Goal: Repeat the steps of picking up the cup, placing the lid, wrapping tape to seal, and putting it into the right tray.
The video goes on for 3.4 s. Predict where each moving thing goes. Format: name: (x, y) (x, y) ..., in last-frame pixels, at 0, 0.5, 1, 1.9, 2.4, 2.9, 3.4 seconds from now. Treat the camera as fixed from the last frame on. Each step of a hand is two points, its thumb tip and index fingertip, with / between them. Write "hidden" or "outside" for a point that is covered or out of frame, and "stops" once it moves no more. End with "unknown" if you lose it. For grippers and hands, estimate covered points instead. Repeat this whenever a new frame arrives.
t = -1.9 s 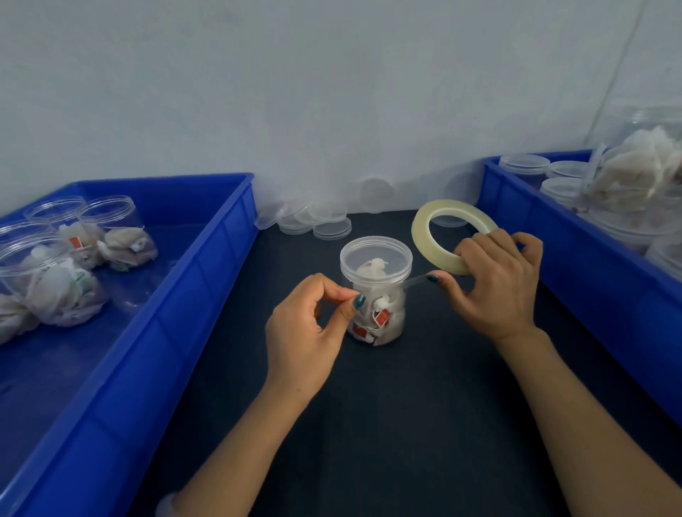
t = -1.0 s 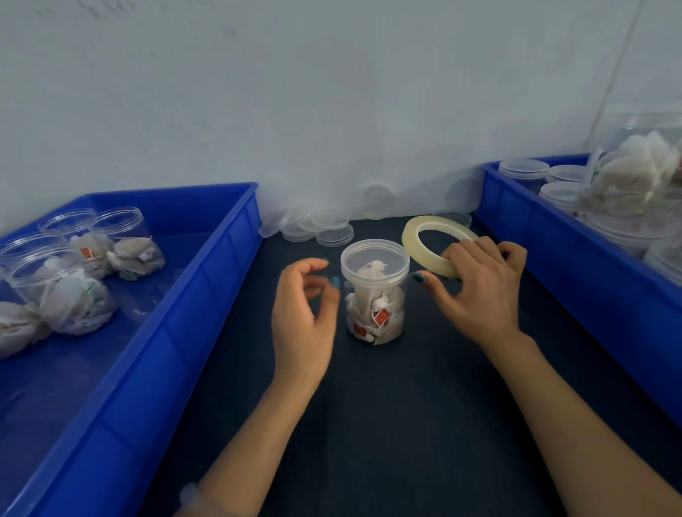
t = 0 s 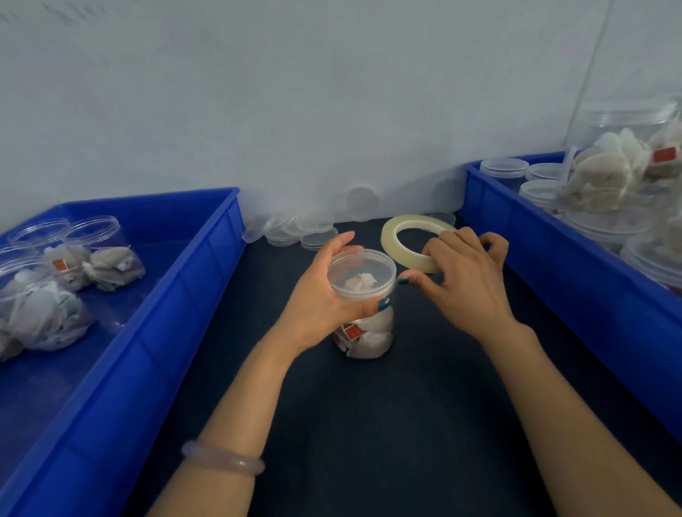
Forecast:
clear lidded jar of tea bags: (362, 306) (358, 313) (352, 311) (355, 315) (346, 317) (348, 317) (350, 329)
roll of clear tape: (420, 243) (400, 274) (419, 268) (407, 246) (402, 247) (394, 253) (437, 227)
left hand: (386, 308)/(356, 236) (376, 318)/(348, 229) (378, 304)/(332, 220) (412, 292)/(358, 255) (373, 305)/(365, 229) (384, 292)/(363, 211) (387, 307)/(384, 243)
right hand: (400, 265)/(430, 269) (382, 292)/(402, 291) (411, 267)/(420, 273) (401, 279)/(409, 277) (383, 273)/(410, 278) (385, 265)/(388, 280) (430, 233)/(431, 262)

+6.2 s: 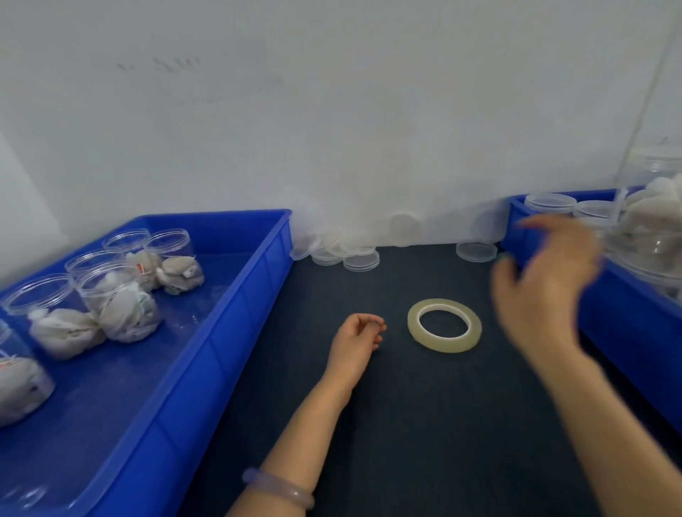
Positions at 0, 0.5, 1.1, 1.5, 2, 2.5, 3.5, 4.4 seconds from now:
clear jar of tea bags: (119, 303) (119, 303) (117, 306) (140, 263) (346, 322) (362, 322) (363, 321) (360, 327)
translucent plastic lid: (361, 260) (361, 260) (361, 260) (361, 260) (361, 260) (361, 260) (388, 277) (354, 289)
left hand: (376, 325)/(386, 325) (214, 329)/(215, 345) (134, 306)/(106, 307) (147, 255)/(133, 241) (365, 315)/(358, 291) (388, 321)/(346, 269) (389, 319)/(349, 278) (392, 318)/(329, 261)
right hand: (494, 274)/(487, 244) (225, 329)/(210, 294) (130, 363)/(156, 283) (113, 356)/(187, 252) (316, 365)/(359, 283) (394, 317)/(380, 279) (383, 301)/(385, 292) (347, 313)/(337, 285)

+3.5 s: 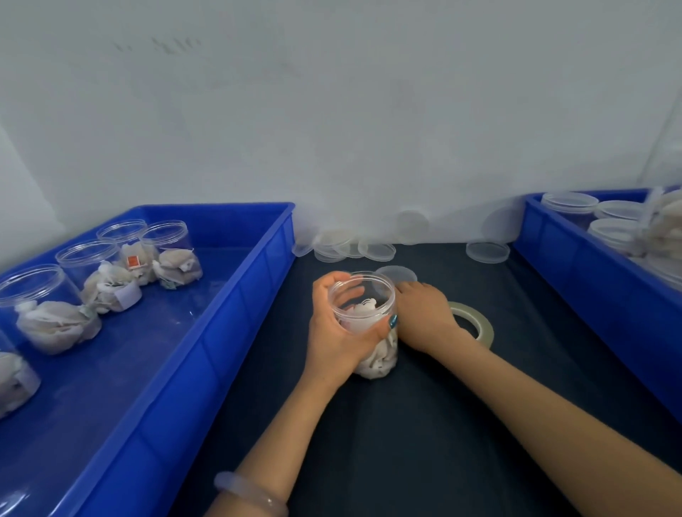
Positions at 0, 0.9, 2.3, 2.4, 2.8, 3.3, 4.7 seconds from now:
translucent plastic lid: (395, 277) (359, 291) (353, 299) (351, 299) (343, 308) (345, 302) (358, 296)
left hand: (395, 324)/(353, 278) (400, 323)/(333, 259) (380, 312)/(358, 264) (379, 308)/(358, 262) (359, 287)/(352, 284) (369, 300)/(364, 265) (380, 313)/(361, 271)
right hand: (388, 302)/(390, 293) (351, 316)/(340, 285) (351, 372)/(381, 287) (353, 367)/(382, 285) (376, 364)/(380, 289) (358, 370)/(379, 290) (360, 379)/(376, 294)

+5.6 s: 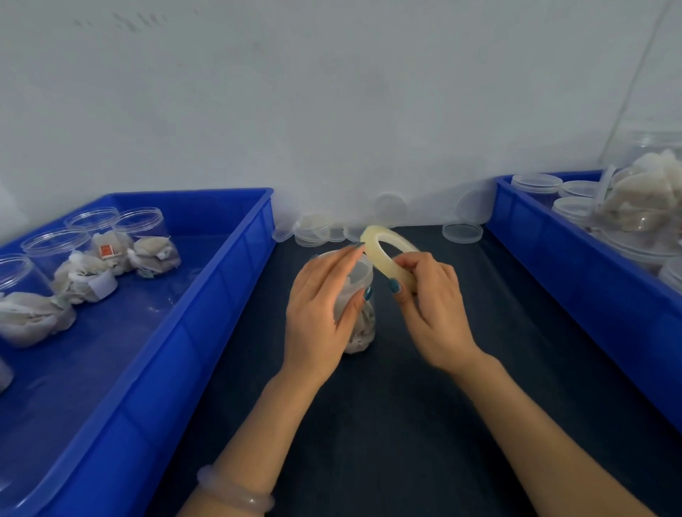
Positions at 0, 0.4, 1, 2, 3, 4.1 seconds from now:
roll of clear tape: (392, 258) (394, 251) (410, 241) (421, 243) (424, 251) (432, 243)
left hand: (361, 286)/(351, 244) (357, 281)/(350, 260) (376, 285)/(369, 285) (353, 272)/(329, 268) (326, 293)/(294, 285) (378, 297)/(340, 235)
right hand: (394, 281)/(391, 270) (390, 282)/(380, 265) (404, 272)/(397, 255) (418, 271)/(426, 270) (390, 273)/(420, 280) (416, 263)/(428, 269)

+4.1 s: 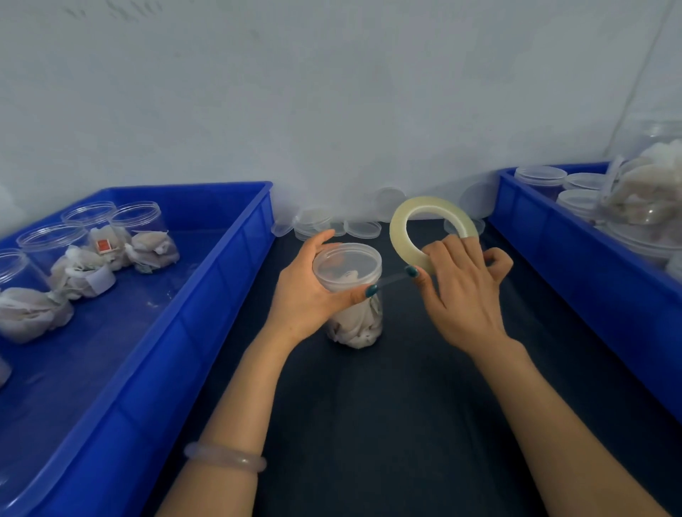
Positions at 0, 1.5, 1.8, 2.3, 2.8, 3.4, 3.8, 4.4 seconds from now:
roll of clear tape: (434, 237) (426, 242) (431, 245) (428, 243) (423, 247) (419, 248) stops
clear jar of tea bags: (351, 297) (362, 309) (363, 314) (363, 311) (367, 313) (359, 316) stops
translucent plastic lid: (347, 264) (363, 271) (364, 275) (364, 273) (370, 278) (360, 277) stops
left hand: (378, 292)/(339, 229) (395, 298)/(378, 227) (383, 309)/(390, 226) (396, 294)/(358, 238) (369, 314)/(383, 235) (381, 305)/(378, 235) (403, 301)/(368, 225) (387, 309)/(381, 222)
right hand: (417, 257)/(429, 263) (411, 268)/(430, 276) (395, 276)/(427, 276) (418, 273)/(425, 272) (407, 276)/(422, 275) (408, 275)/(418, 277) (405, 272)/(418, 277) (400, 271)/(413, 280)

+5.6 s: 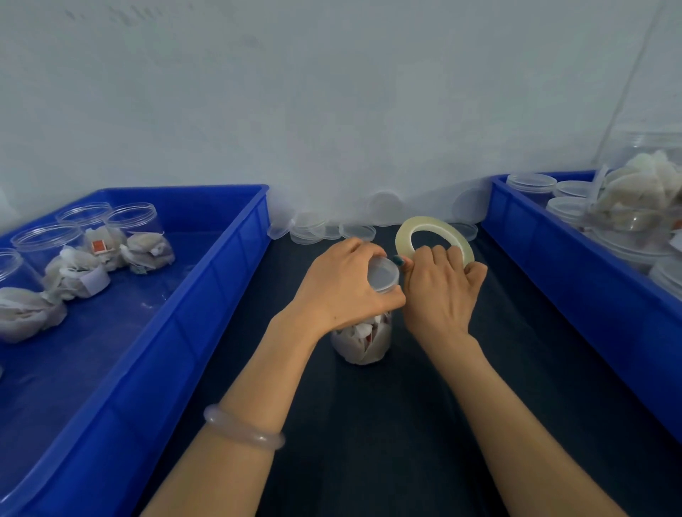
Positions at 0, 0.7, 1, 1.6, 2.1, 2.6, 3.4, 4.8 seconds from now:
roll of clear tape: (434, 247) (422, 252) (419, 291) (410, 309) stops
left hand: (399, 287)/(384, 246) (406, 298)/(393, 265) (409, 293)/(390, 268) (381, 248)/(381, 253) (348, 287)/(366, 289) unknown
right hand: (409, 253)/(418, 273) (406, 260)/(412, 276) (408, 297)/(405, 303) (370, 370)/(369, 315) (361, 344)/(375, 292) unknown

